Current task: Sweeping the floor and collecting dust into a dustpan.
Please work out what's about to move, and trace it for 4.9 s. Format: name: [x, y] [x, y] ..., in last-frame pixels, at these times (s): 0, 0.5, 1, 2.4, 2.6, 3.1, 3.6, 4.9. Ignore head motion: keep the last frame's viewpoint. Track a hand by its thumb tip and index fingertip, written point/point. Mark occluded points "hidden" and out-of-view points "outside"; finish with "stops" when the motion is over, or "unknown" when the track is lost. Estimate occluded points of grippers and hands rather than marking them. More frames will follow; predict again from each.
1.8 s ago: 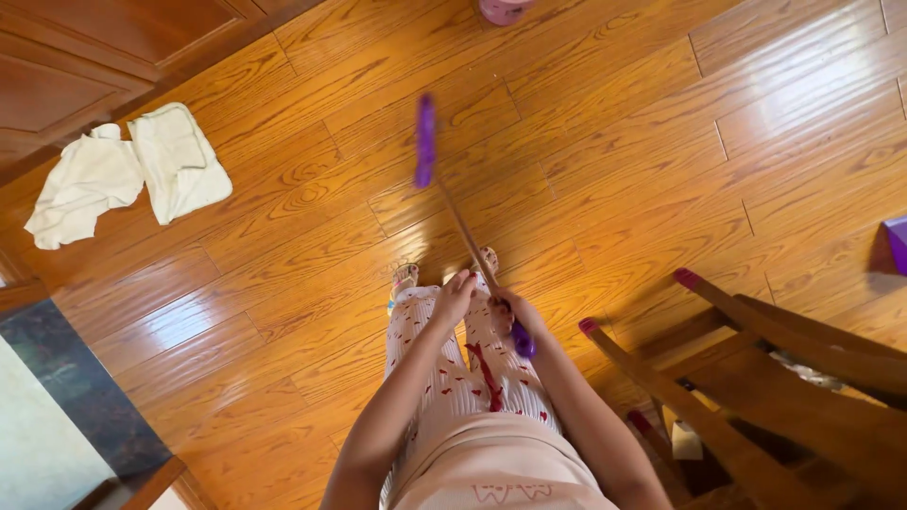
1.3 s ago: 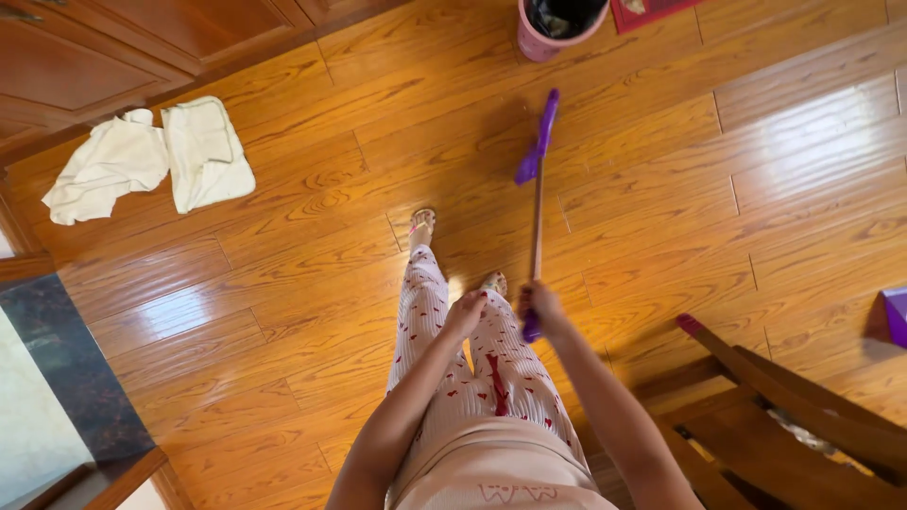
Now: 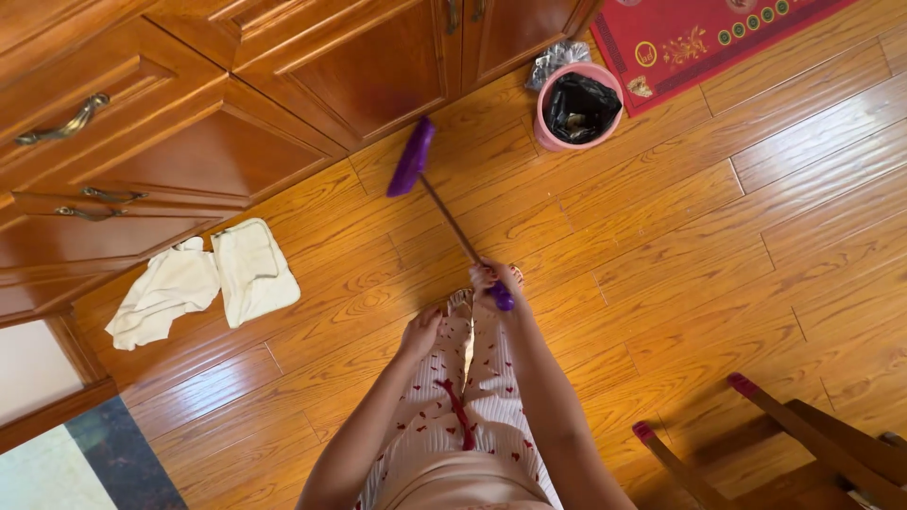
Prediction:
purple broom with metal handle: [444, 211] [545, 260] [502, 270] [673, 301] [711, 306] [722, 201] [728, 162] [690, 261]
left hand: [439, 312]/[444, 312] [484, 322]/[485, 323] [503, 321]/[500, 316] [643, 327]/[636, 326] [651, 326]/[643, 325] [658, 247]/[648, 249] [653, 206]/[642, 213] [650, 237]/[650, 235]
right hand: [482, 260]/[483, 269] [549, 333]/[548, 345] [549, 330]/[552, 341] [712, 391]/[715, 402] [739, 383]/[739, 392] [712, 288]/[710, 294] [681, 229]/[678, 238] [680, 233]/[685, 229]

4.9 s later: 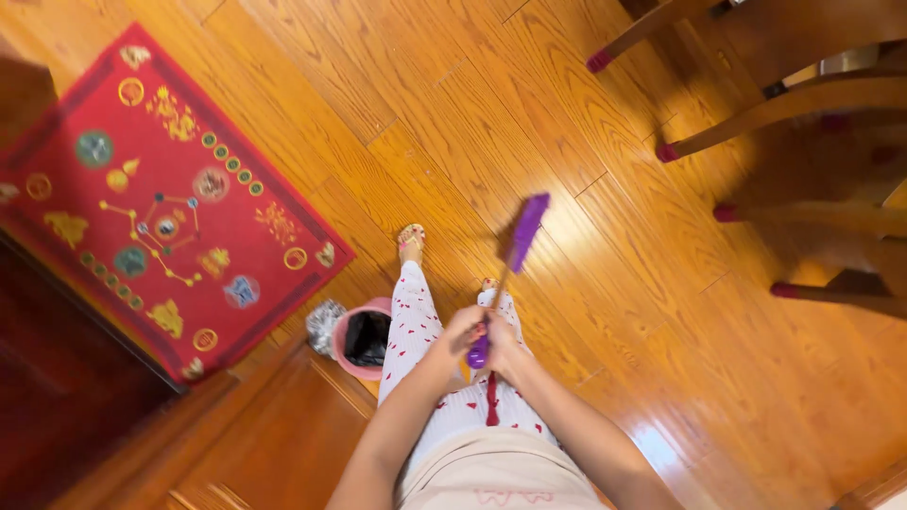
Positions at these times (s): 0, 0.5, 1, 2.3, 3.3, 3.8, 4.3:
purple broom with metal handle: [506, 276] [453, 177] [580, 274] [587, 211] [601, 214] [575, 249] [625, 309]
left hand: [488, 309]/[488, 317] [459, 258]/[461, 267] [533, 305]/[516, 307] [548, 271]/[547, 286] [567, 263]/[563, 279] [523, 262]/[510, 267] [571, 300]/[562, 310]
right hand: [485, 308]/[484, 321] [463, 271]/[453, 287] [532, 303]/[515, 307] [556, 283]/[543, 296] [568, 267]/[555, 280] [536, 260]/[526, 258] [572, 297]/[562, 294]

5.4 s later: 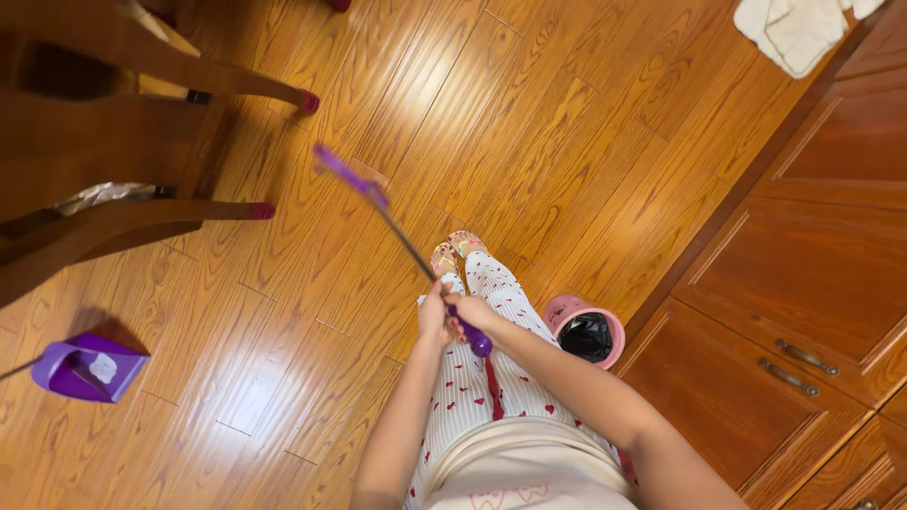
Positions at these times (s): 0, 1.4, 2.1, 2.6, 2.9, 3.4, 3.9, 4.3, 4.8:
purple broom with metal handle: [404, 239] [301, 368] [224, 352] [207, 392] [161, 439] [347, 453] [322, 403] [339, 455] [398, 435]
left hand: [437, 283]/[452, 286] [351, 353]/[362, 347] [262, 364]/[278, 344] [244, 387]/[252, 374] [193, 389]/[196, 383] [311, 397]/[310, 389] [268, 371]/[262, 366] [303, 408]/[297, 401] [363, 394]/[362, 381]
right hand: [446, 299]/[452, 316] [363, 349]/[381, 355] [273, 331]/[287, 335] [252, 376]/[260, 380] [187, 417]/[192, 420] [292, 407]/[280, 404] [257, 393]/[247, 394] [293, 427]/[280, 428] [358, 419]/[347, 418]

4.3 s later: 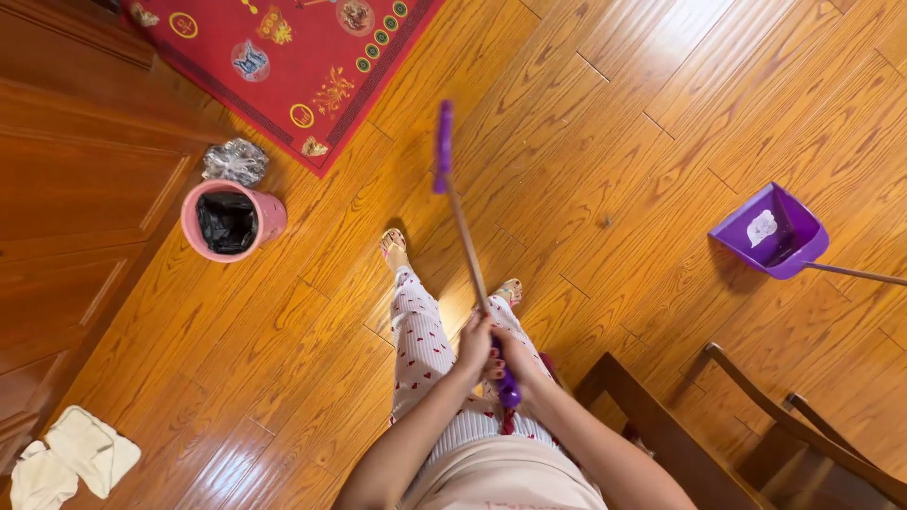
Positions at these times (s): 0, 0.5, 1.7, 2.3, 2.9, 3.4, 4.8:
purple broom with metal handle: [466, 244] [417, 207] [429, 69] outside outside outside outside
left hand: [487, 316]/[495, 318] [447, 264]/[448, 275] [429, 142]/[436, 151] [451, 2]/[457, 25] outside outside outside
right hand: [491, 323]/[496, 343] [444, 270]/[449, 286] [460, 138]/[453, 141] outside outside outside outside

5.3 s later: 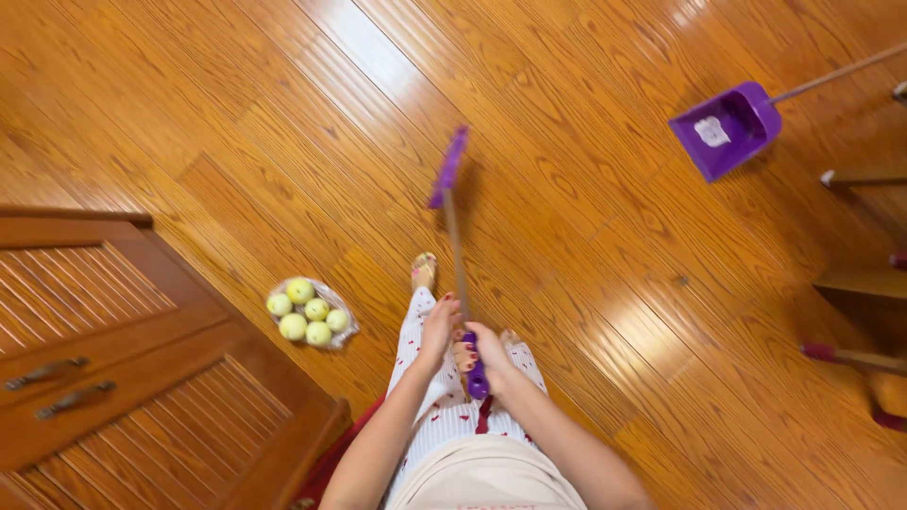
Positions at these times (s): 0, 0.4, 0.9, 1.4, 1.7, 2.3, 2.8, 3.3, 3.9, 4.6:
purple broom with metal handle: [456, 255] [345, 170] [479, 194] [527, 235] [586, 267] [629, 250] [632, 137] [703, 146] [843, 182] outside
left hand: [447, 302]/[451, 295] [352, 224]/[353, 219] [452, 247]/[458, 251] [511, 293]/[508, 295] [545, 312]/[543, 313] [595, 291]/[596, 294] [595, 179]/[587, 183] [649, 174]/[643, 169] [750, 166]/[729, 175] outside/[902, 32]
right hand: [465, 323]/[466, 338] [365, 216]/[365, 227] [454, 250]/[448, 264] [503, 298]/[503, 304] [546, 318]/[539, 328] [590, 299]/[584, 307] [593, 182]/[590, 186] [656, 172]/[652, 176] [801, 196]/[800, 192] outside

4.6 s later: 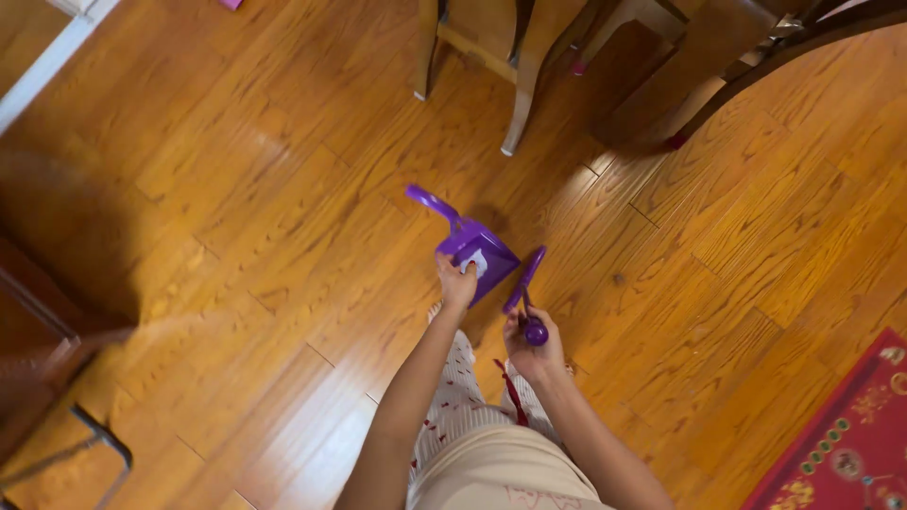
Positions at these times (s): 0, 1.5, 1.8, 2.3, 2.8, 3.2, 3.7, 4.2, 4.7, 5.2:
purple broom with metal handle: [527, 296] [670, 337] [719, 371] [667, 372] [715, 419] [646, 353] [597, 323] [590, 339] [623, 359] [592, 309]
purple long-handled dustpan: [475, 255] [568, 281] [578, 288] [567, 295] [564, 289] [575, 273] [570, 267] [569, 267] [574, 270] [568, 264]
left hand: [472, 263]/[447, 255] [650, 292]/[651, 285] [700, 311]/[694, 302] [691, 309]/[675, 310] [689, 301]/[674, 300] [700, 275]/[686, 269] [656, 257]/[644, 253] [644, 250]/[636, 244] [630, 248]/[630, 240] [618, 243]/[622, 233]
right hand: [531, 307]/[526, 313] [611, 373]/[629, 378] [664, 425]/[671, 421] [613, 403]/[621, 405] [663, 418]/[663, 422] [587, 377]/[595, 378] [544, 348]/[549, 353] [541, 372]/[545, 373] [573, 358]/[579, 368] [534, 322]/[537, 327]

